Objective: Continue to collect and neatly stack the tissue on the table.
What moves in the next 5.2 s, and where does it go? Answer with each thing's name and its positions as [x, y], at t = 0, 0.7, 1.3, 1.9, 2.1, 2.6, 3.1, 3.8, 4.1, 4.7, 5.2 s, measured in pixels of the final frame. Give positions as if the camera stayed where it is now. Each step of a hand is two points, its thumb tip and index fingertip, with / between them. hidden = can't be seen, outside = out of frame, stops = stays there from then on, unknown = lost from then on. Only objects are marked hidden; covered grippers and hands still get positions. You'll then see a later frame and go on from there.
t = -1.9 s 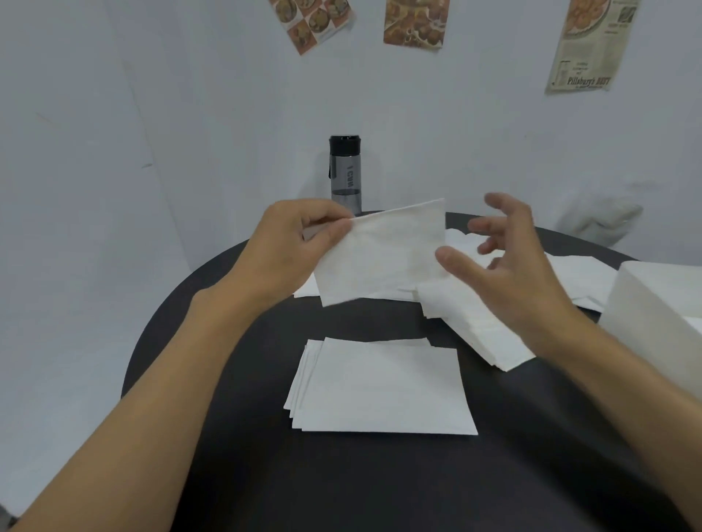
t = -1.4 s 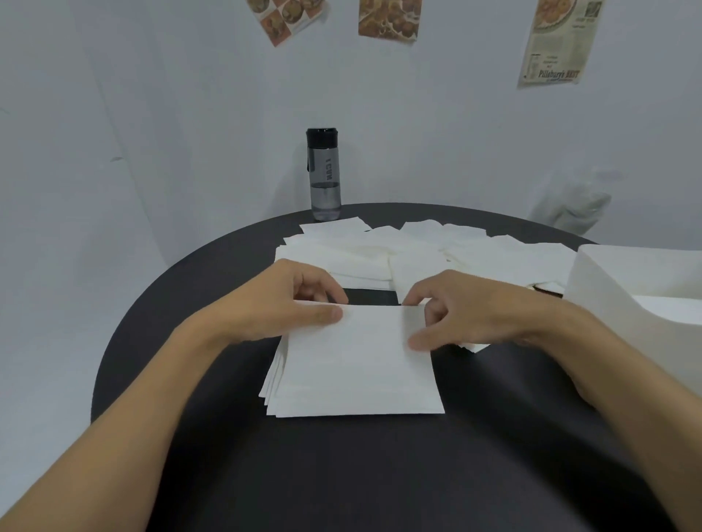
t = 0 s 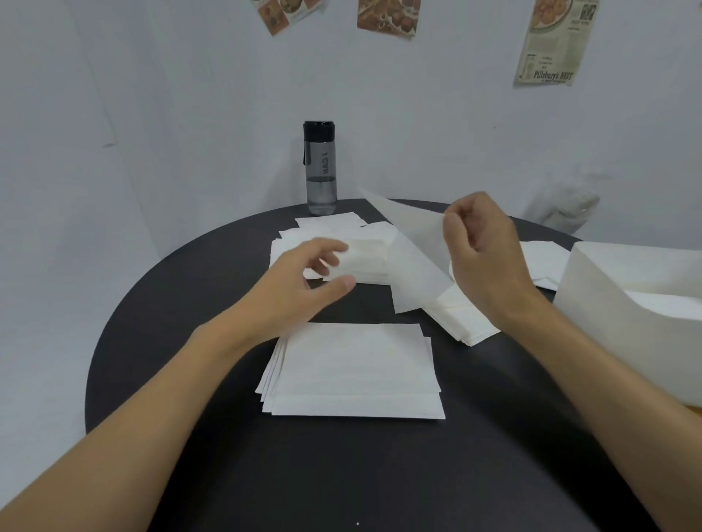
white tissue: [417, 250] [374, 247] [370, 279] [357, 363] [357, 364] [358, 370] [358, 370] [358, 370] [358, 370] hidden hidden
white tissue: [458, 309] [458, 309] [458, 309] [458, 309] [458, 309] [447, 305] [436, 253] [380, 254] [361, 312] [360, 366] [369, 351]
stack of white tissues: [353, 375] [353, 375] [353, 375] [353, 375] [353, 375] [353, 375] [353, 375] [353, 375] [353, 375] [354, 374] [364, 359]
left hand: [350, 277]/[350, 249] [328, 248]/[331, 233] [316, 232]/[340, 232] [344, 327]/[359, 305] [347, 350]/[366, 336] [351, 350]/[366, 340] [360, 306]/[369, 292] [329, 226]/[338, 233] [321, 263]/[303, 223] [328, 360]/[337, 323] [379, 355]/[372, 336]
right hand: [449, 215]/[444, 223] [457, 200]/[452, 207] [412, 259]/[408, 250] [389, 346]/[398, 335] [417, 284]/[423, 283] [420, 295]/[430, 289] [458, 229]/[453, 245] [409, 253]/[402, 250] [389, 283]/[381, 287] [376, 349]/[373, 328] [426, 306]/[435, 278]

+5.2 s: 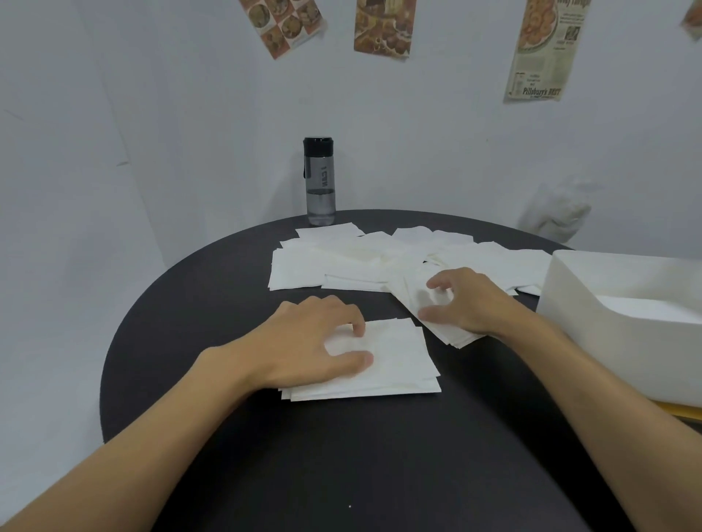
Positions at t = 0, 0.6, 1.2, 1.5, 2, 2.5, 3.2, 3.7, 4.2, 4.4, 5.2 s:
white tissue: [437, 305] [432, 299] [372, 286] [365, 283] [357, 348] [362, 353] [351, 359] [351, 359] [351, 359] [351, 359] hidden
white tissue: hidden hidden [449, 329] [449, 329] [449, 329] [449, 329] [449, 329] [413, 298] [406, 269] [379, 278] [349, 356]
left hand: [372, 356]/[366, 339] [348, 319]/[352, 321] [359, 253]/[364, 262] [318, 241]/[314, 242] [327, 307]/[328, 296] [359, 356]/[362, 328] [349, 353]/[352, 332] [348, 352]/[354, 331] [351, 320]/[354, 300] [327, 268]/[312, 232] [335, 301]/[335, 284]
right hand: [419, 312]/[428, 285] [441, 266]/[439, 280] [385, 263]/[377, 266] [400, 256]/[394, 262] [379, 330]/[380, 316] [393, 305]/[395, 303] [400, 317]/[411, 300] [431, 310]/[436, 312] [429, 261]/[425, 268] [414, 263]/[409, 274] [371, 322]/[367, 322]

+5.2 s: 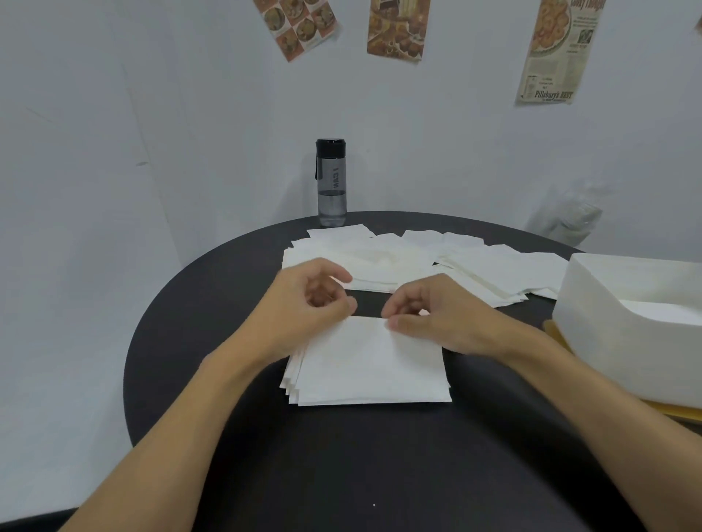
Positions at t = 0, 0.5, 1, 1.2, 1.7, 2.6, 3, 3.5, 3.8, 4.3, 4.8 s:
white tissue: [378, 259] [378, 259] [354, 257] [356, 239] [377, 266] [373, 361] stops
white tissue: hidden hidden hidden hidden hidden [381, 247] [381, 247] [380, 248] [381, 244] [371, 249] [359, 272]
left hand: [353, 302]/[354, 285] [367, 347]/[369, 331] [360, 341]/[362, 327] [362, 342]/[360, 328] [320, 259]/[300, 231] [353, 331]/[359, 315] [360, 348]/[366, 329] [355, 342]/[362, 325] [356, 341]/[360, 325] [339, 293]/[317, 246] [317, 261]/[323, 251]
right hand: [388, 322]/[385, 323] [394, 262]/[395, 260] [386, 241]/[381, 249] [395, 221]/[389, 228] [426, 218]/[417, 225] [397, 337]/[399, 335] [420, 261]/[420, 259] [423, 267]/[431, 277] [435, 246]/[432, 259] [413, 226]/[405, 235] [404, 275]/[401, 273]

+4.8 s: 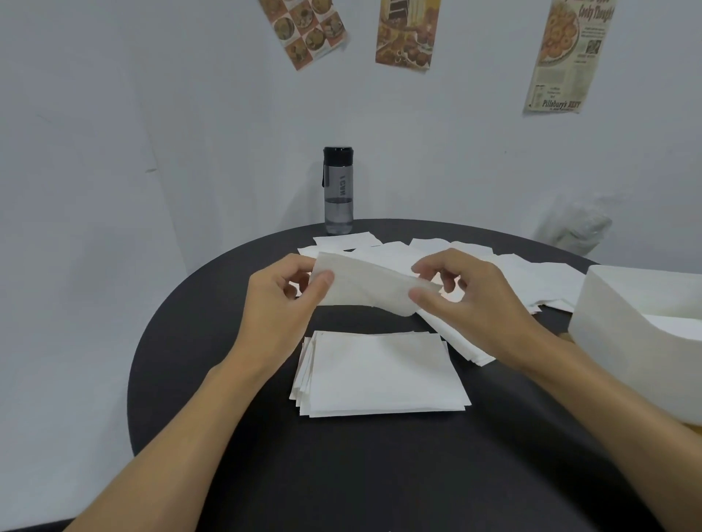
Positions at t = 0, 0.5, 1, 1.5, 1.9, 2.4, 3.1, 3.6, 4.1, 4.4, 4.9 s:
white tissue: [371, 283] [370, 357] [379, 373] [378, 372] [380, 376] [380, 376] [380, 376] hidden hidden hidden hidden
white tissue: hidden [381, 257] [381, 257] [381, 257] [378, 255] [377, 249] [371, 304] [379, 366] [371, 356] stops
stack of white tissues: [381, 376] [381, 376] [381, 376] [381, 376] [381, 376] [381, 376] [381, 376] [379, 373] [369, 361] [363, 353] [363, 353]
left hand: [327, 271]/[334, 261] [331, 286]/[351, 298] [374, 358]/[377, 339] [365, 352]/[366, 340] [367, 352]/[365, 339] [361, 334]/[358, 303] [337, 276]/[316, 234] [374, 350]/[377, 340] [372, 348]/[370, 332] [365, 341]/[366, 325] [366, 342]/[365, 328]
right hand: [416, 286]/[414, 284] [414, 353]/[414, 361] [407, 398]/[393, 382] [400, 277]/[410, 259] [419, 268]/[417, 279] [423, 232]/[413, 238] [419, 280]/[417, 270] [406, 350]/[402, 336] [414, 264]/[418, 254] [398, 277]/[430, 264] [423, 256]/[418, 265]

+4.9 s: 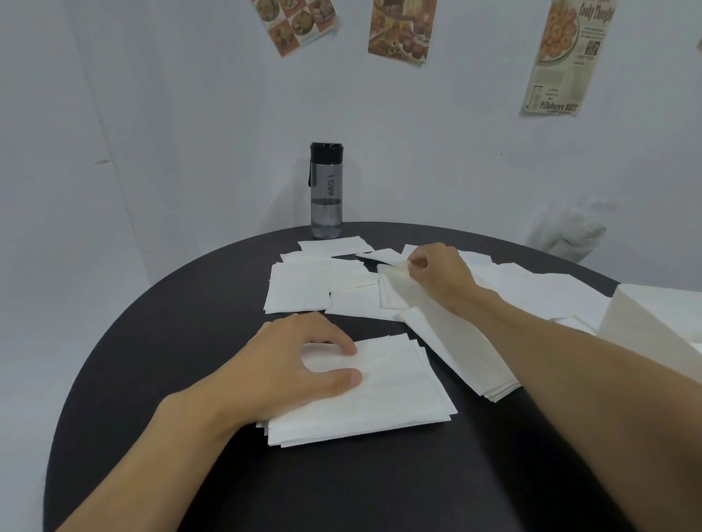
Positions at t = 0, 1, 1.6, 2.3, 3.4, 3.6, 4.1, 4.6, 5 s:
white tissue: [389, 258] [359, 314] [357, 384] [360, 383] [359, 398] [359, 398] [359, 398] [359, 398] hidden
white tissue: hidden hidden [439, 264] [429, 259] [391, 264] [393, 274] [383, 333] [362, 324] [358, 373]
left hand: [360, 374]/[358, 354] [309, 294]/[283, 246] [319, 319]/[322, 296] [364, 380]/[365, 355] [327, 305]/[332, 257] [323, 294]/[315, 245] [317, 298]/[317, 287] [297, 273]/[294, 271] [322, 324]/[324, 311]
right hand: [420, 266]/[414, 275] [422, 282]/[416, 284] [398, 338]/[397, 333] [444, 278]/[449, 298] [432, 239]/[423, 214] [442, 268]/[435, 241] [431, 295]/[423, 268] [425, 282]/[421, 294] [396, 332]/[402, 324]

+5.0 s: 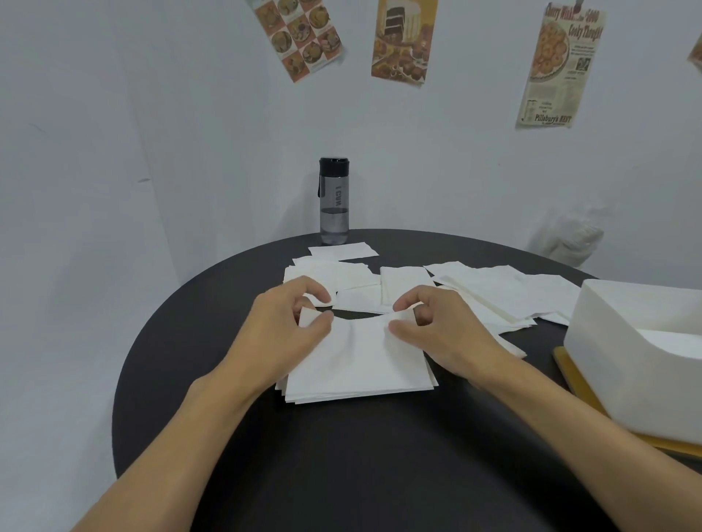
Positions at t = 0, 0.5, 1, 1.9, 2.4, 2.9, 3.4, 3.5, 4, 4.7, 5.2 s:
white tissue: [466, 280] [466, 280] [466, 280] [484, 269] [397, 275] [366, 304] [361, 349] [363, 354] [361, 360] stops
left hand: [328, 314]/[330, 302] [364, 363]/[365, 343] [361, 362]/[366, 338] [361, 360]/[364, 337] [336, 301]/[335, 281] [320, 281]/[303, 242] [316, 294]/[307, 266] [325, 296]/[314, 274] [358, 352]/[355, 341] stops
right hand: [392, 321]/[397, 314] [441, 284]/[443, 279] [470, 295]/[474, 308] [466, 287]/[484, 286] [434, 269]/[415, 262] [405, 285]/[402, 260] [400, 316]/[397, 298] [401, 323]/[399, 307] [391, 286]/[392, 299] [378, 249]/[367, 280] [378, 248]/[366, 276]

